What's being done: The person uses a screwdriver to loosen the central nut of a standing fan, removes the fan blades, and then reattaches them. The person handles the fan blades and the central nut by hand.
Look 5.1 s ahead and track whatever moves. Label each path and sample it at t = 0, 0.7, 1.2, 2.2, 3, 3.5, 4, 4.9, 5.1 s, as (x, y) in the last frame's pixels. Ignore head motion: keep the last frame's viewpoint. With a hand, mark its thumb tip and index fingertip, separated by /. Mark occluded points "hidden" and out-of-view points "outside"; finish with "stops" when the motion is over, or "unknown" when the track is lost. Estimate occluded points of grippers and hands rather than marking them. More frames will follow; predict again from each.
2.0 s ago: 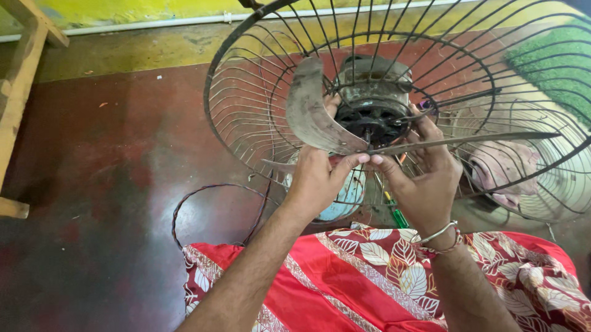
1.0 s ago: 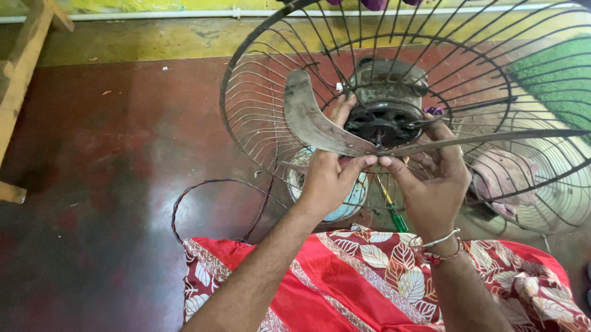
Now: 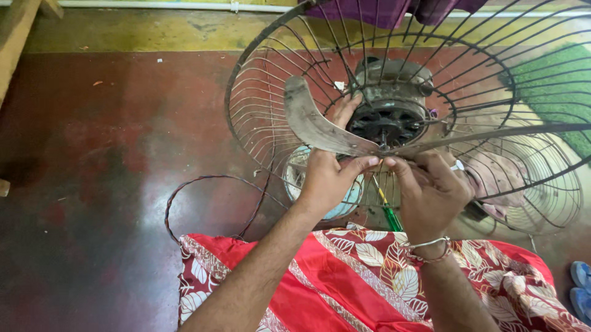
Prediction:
metal fan blade assembly: (384, 152) (395, 151) (396, 151) (402, 159) stops
standing fan with rear wire guard: (390, 103) (392, 101) (384, 99) (376, 105) stops
hammer with dark handle: hidden hidden hidden hidden hidden hidden hidden (521, 171) (471, 183)
left hand: (377, 162)/(355, 99) (383, 160)/(359, 108) (389, 159)/(361, 112) (424, 213)/(415, 202) (414, 182)/(411, 164) (413, 172)/(414, 155) (410, 196)/(402, 183) (381, 188)/(362, 174) (364, 179)/(327, 153)
right hand: (395, 156)/(411, 162) (399, 155)/(414, 138) (403, 160)/(415, 154) (494, 201)/(504, 199) (419, 176)/(423, 166) (407, 164)/(410, 164) (416, 175)/(409, 174) (493, 204)/(471, 207) (453, 201)/(439, 205)

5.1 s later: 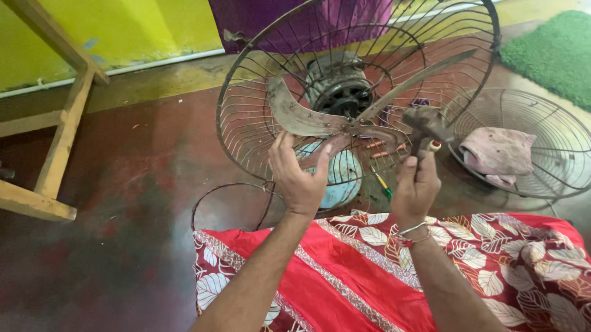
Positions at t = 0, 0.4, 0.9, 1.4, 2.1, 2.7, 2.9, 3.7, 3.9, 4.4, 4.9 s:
hammer with dark handle: (426, 136) (376, 157) (365, 155) (362, 155) (362, 154) (365, 155) (364, 155) (362, 144) (361, 144) (359, 144) (358, 153)
left hand: (328, 147)/(291, 130) (326, 145)/(301, 133) (336, 132)/(329, 127) (334, 132)/(331, 131) (327, 132)/(327, 128) (332, 137)/(331, 137) stops
right hand: (413, 155)/(405, 162) (373, 164)/(368, 162) (362, 158)/(358, 159) (359, 156)/(353, 158) (358, 158)/(354, 144) (361, 160)/(358, 151) (360, 159)/(358, 149) (362, 158)/(360, 145) (361, 158)/(358, 148) (359, 157)/(356, 144) (358, 159)/(356, 150)

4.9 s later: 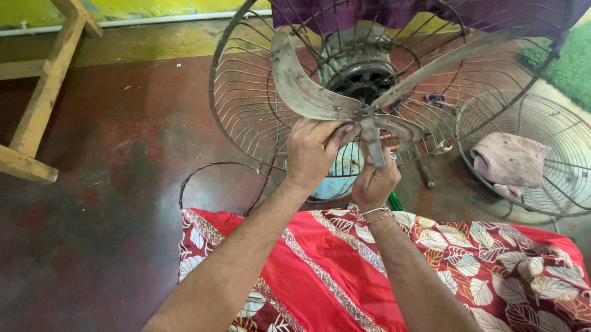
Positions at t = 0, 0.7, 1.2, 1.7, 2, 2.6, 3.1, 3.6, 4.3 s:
hammer with dark handle: (372, 145) (378, 148) (379, 147) (380, 149) (374, 139) (376, 144) (378, 148) (385, 146) (412, 163)
left hand: (347, 129)/(345, 120) (346, 129)/(342, 121) (346, 129)/(343, 120) (348, 129)/(344, 120) (344, 130)/(344, 118) (347, 130)/(345, 120) (348, 128)/(345, 118) (345, 128)/(343, 119) (359, 128)/(316, 83)
right hand: (372, 152)/(370, 141) (375, 154)/(374, 140) (374, 155)/(374, 136) (376, 154)/(373, 137) (371, 150)/(369, 139) (373, 152)/(371, 140) (373, 153)/(370, 139) (378, 153)/(376, 141) (402, 117)/(406, 109)

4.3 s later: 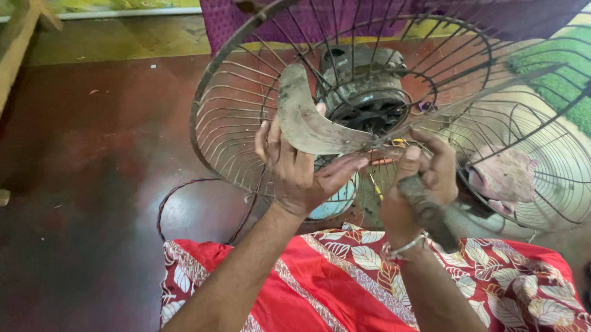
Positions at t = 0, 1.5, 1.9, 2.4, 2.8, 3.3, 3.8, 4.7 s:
metal fan blade assembly: (380, 142) (375, 154) (377, 171) (370, 173) (368, 183) (376, 202) (376, 201) (375, 159)
standing fan with rear wire guard: (364, 90) (364, 91) (368, 103) (364, 103) (364, 112) (370, 131) (369, 131) (365, 99)
hammer with dark handle: (425, 205) (469, 193) (452, 214) (450, 221) (451, 244) (456, 273) (456, 269) (457, 212)
left hand: (365, 163)/(318, 113) (354, 156)/(341, 149) (352, 170)/(342, 168) (340, 174)/(330, 167) (356, 189)/(330, 182) (361, 205)/(346, 197) (360, 206)/(346, 200) (352, 165)/(351, 163)
right hand: (415, 152)/(418, 143) (416, 148)/(417, 147) (421, 167)/(426, 162) (420, 178)/(418, 176) (405, 188)/(411, 180) (419, 210)/(421, 201) (418, 204)/(418, 198) (423, 152)/(416, 148)

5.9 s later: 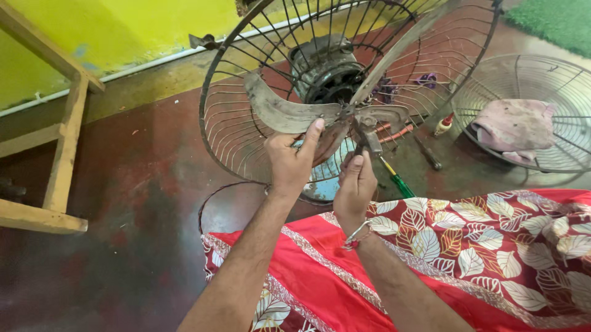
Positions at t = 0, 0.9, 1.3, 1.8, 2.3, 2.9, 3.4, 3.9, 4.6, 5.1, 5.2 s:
standing fan with rear wire guard: (328, 72) (328, 72) (328, 72) (328, 72) (328, 72) (328, 72) (328, 72) (328, 72) (328, 72) (314, 69) (315, 68)
hammer with dark handle: (365, 140) (369, 149) (364, 141) (369, 149) (359, 136) (367, 143) (360, 133) (363, 144) (358, 135) (398, 120) (399, 112)
left hand: (320, 123)/(317, 124) (322, 128)/(320, 123) (321, 127)/(320, 126) (320, 129)/(321, 123) (322, 128)/(321, 123) (327, 126)/(325, 121) (326, 126)/(324, 119) (325, 126)/(323, 122) (325, 127)/(324, 122) (329, 122)/(324, 111) (332, 120)/(329, 111)
right hand: (359, 157)/(345, 163) (357, 157)/(339, 158) (354, 152)/(334, 165) (352, 156)/(336, 160) (351, 152)/(333, 161) (351, 151)/(337, 158) (350, 150)/(335, 161) (356, 154)/(339, 163) (350, 151)/(337, 165) (373, 112)/(376, 123) (372, 106)/(379, 117)

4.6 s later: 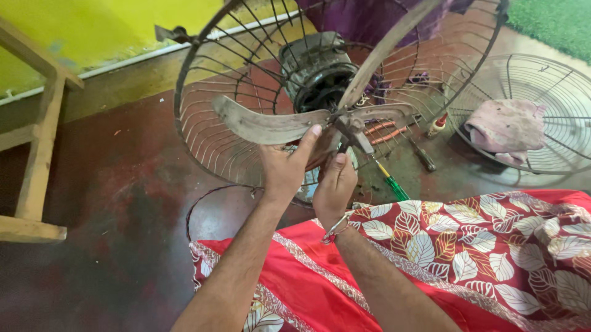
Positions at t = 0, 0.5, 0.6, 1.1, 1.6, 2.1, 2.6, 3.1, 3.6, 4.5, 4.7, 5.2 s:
metal fan blade assembly: (336, 116) (328, 116) (332, 114) (333, 109) (328, 119) (329, 128) stops
standing fan with rear wire guard: (319, 74) (301, 71) (303, 70) (301, 62) (311, 70) (323, 100) stops
hammer with dark handle: (350, 138) (389, 122) (390, 114) (386, 106) (380, 123) (410, 144) (435, 189) (425, 183) (420, 178) (417, 183) stops
left hand: (316, 131)/(314, 126) (320, 126)/(314, 115) (323, 124)/(319, 115) (321, 120)/(318, 109) (312, 127)/(314, 119) (326, 157)/(310, 166) (373, 200)/(372, 196) (353, 190)/(353, 190) (358, 193)/(360, 192) (359, 199)/(357, 192) (354, 196)/(354, 192) (357, 190)/(358, 187)
right hand: (341, 155)/(328, 170) (365, 115)/(368, 126) (363, 109)/(371, 120) (356, 111)/(352, 117) (350, 128)/(349, 126) (412, 147)/(402, 161) (440, 180)/(440, 189) (403, 169)/(410, 171) (404, 169)/(407, 166) (392, 188)/(390, 184) (375, 185)/(378, 183) (365, 185)/(366, 180)

